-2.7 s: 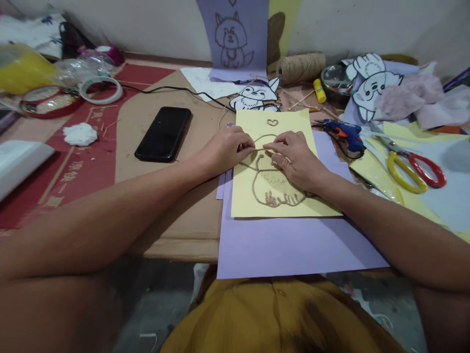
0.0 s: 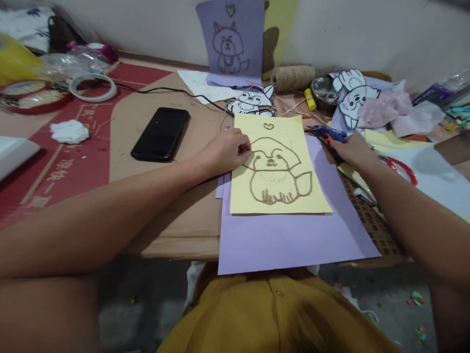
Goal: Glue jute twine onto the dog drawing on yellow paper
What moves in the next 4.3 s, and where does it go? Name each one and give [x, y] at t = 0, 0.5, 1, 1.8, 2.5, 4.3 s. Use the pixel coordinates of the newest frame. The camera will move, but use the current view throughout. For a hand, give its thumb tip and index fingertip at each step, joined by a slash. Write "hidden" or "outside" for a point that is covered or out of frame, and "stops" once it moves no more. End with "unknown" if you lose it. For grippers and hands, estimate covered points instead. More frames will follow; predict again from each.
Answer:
blue hot glue gun: hidden [354, 96] [296, 135] [289, 142] [288, 141] [343, 131]

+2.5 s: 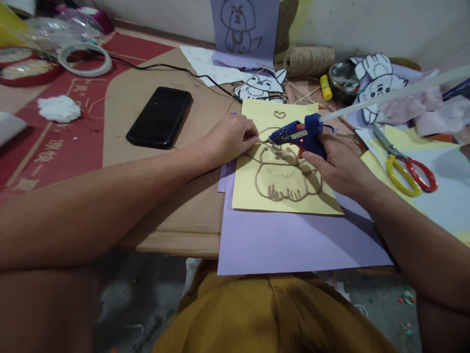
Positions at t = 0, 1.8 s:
blue hot glue gun: [301, 133] [361, 126]
right hand: [300, 154]/[297, 140] [352, 132]/[356, 138]

